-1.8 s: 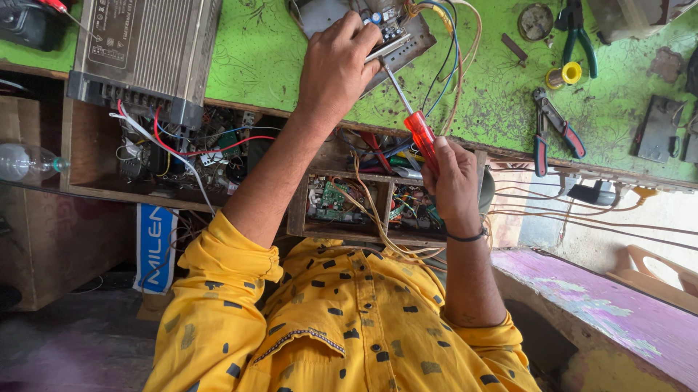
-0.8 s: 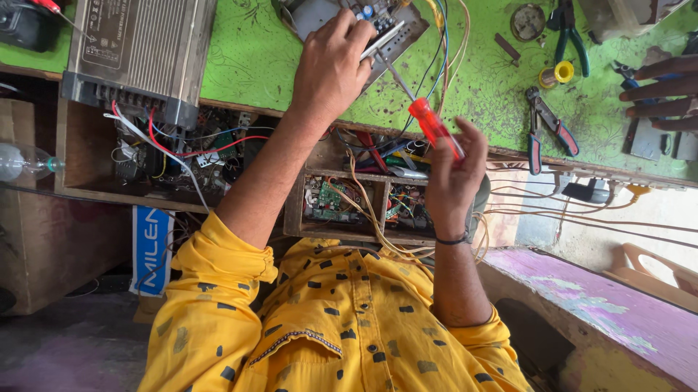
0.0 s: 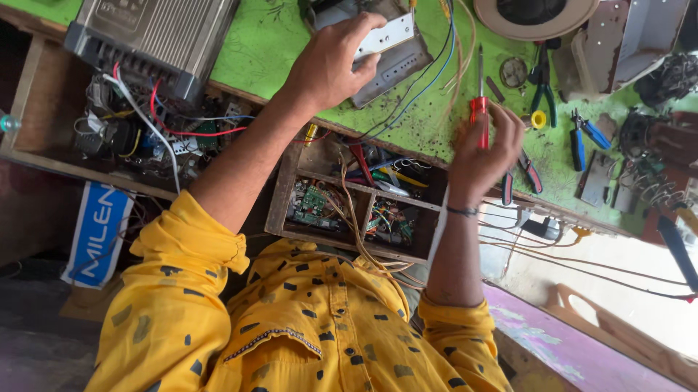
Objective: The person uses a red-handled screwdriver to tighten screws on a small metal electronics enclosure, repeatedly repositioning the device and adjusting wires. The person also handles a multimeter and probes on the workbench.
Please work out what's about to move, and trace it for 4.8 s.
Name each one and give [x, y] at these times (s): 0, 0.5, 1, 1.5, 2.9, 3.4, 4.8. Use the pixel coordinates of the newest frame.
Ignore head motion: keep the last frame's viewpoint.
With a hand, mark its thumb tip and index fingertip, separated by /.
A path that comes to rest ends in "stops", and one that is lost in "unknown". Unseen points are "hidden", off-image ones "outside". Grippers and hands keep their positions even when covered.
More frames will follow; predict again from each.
red-handled screwdriver: [480, 107] [479, 106] [479, 106] [479, 106] [512, 131] [422, 125] [412, 116]
small metal plate with holes: [385, 35] [379, 41] [380, 42] [381, 42] [384, 56] [386, 58] [386, 61]
left hand: [376, 58]/[380, 25] [373, 61]/[380, 24] [375, 62]/[380, 25] [372, 63]/[378, 25] [380, 72]/[382, 38] [377, 65]/[383, 44] [387, 75]/[385, 48]
right hand: [472, 111]/[480, 103] [386, 46]/[393, 42] [390, 51]/[395, 38] [387, 52]/[393, 44] [488, 157]/[514, 153] [422, 151]/[440, 141] [418, 147]/[431, 134]

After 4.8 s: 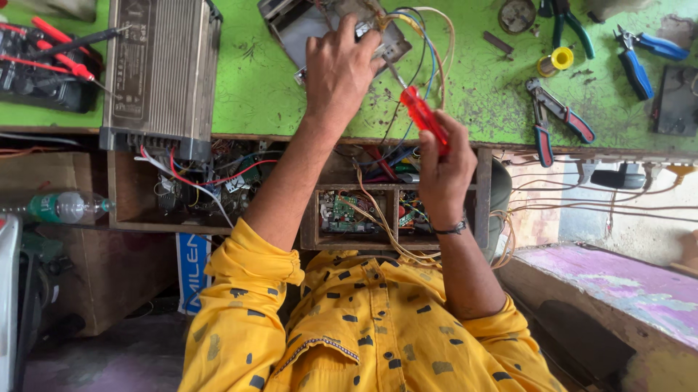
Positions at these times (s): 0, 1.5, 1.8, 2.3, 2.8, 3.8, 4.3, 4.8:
red-handled screwdriver: [411, 99] [417, 106] [417, 104] [483, 105] [468, 64] stops
small metal plate with holes: [377, 50] hidden hidden hidden [366, 40] [369, 35] [360, 41] [359, 41]
left hand: [383, 63]/[372, 38] [375, 56]/[370, 30] [379, 58]/[370, 31] [369, 55]/[371, 32] [365, 47]/[363, 26] [366, 41]/[368, 24] [359, 60]/[361, 23] [361, 57]/[363, 23]
right hand: [427, 129]/[439, 111] [433, 143]/[453, 118] [440, 137]/[455, 112] [494, 141]/[504, 121] [410, 59]/[414, 50] [376, 45]/[385, 40] [371, 48]/[378, 32] [373, 46]/[380, 32]

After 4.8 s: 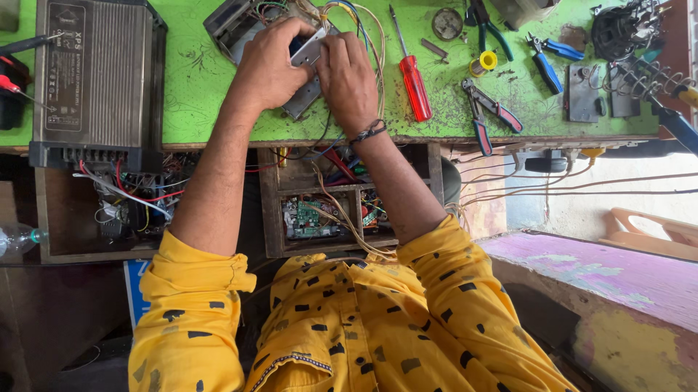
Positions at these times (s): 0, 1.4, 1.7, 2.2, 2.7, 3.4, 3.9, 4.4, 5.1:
small metal plate with holes: [309, 47] [307, 51] [312, 61] [424, 66] [519, 76] [511, 78] stops
circuit board with blue capacitors: [298, 45] [293, 47] [305, 48] [288, 69] [288, 69] [299, 59] [308, 69] [315, 70] [317, 73]
left hand: [311, 63]/[310, 31] [309, 71]/[297, 39] [314, 75]/[304, 60] [414, 74]/[406, 72] [485, 109]/[488, 81] [305, 82]/[294, 49] [307, 96]/[303, 66] [305, 103]/[296, 90] [311, 110]/[299, 85]
right hand: [322, 52]/[327, 40] [318, 57]/[326, 46] [328, 60]/[334, 54] [528, 85]/[529, 84] [552, 92]/[547, 92] [326, 56]/[320, 42] [337, 76]/[334, 58] [334, 146]/[337, 134] [314, 132]/[316, 87]

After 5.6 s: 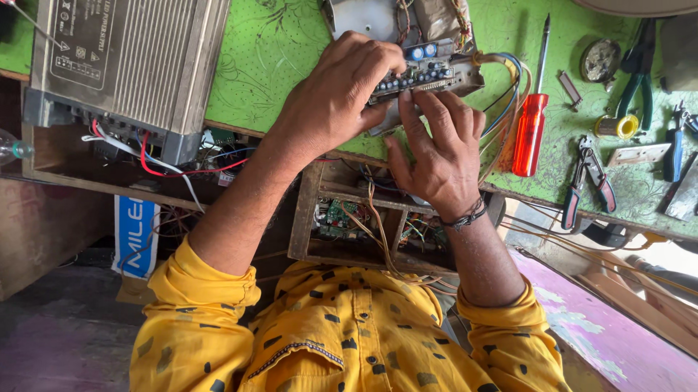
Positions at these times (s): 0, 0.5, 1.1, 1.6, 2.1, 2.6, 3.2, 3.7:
left hand: [389, 109]/[395, 67] [390, 115]/[414, 45] [363, 99]/[402, 44] [366, 97]/[397, 51] [360, 95]/[391, 53] [369, 97]/[395, 39] [364, 90]/[407, 59] [364, 87]/[401, 51]
right hand: [390, 140]/[403, 94] [401, 132]/[401, 109] [398, 163]/[406, 143] [414, 367]/[419, 377] outside [517, 180]/[518, 173] [461, 156]/[461, 147] [455, 155]/[455, 147]

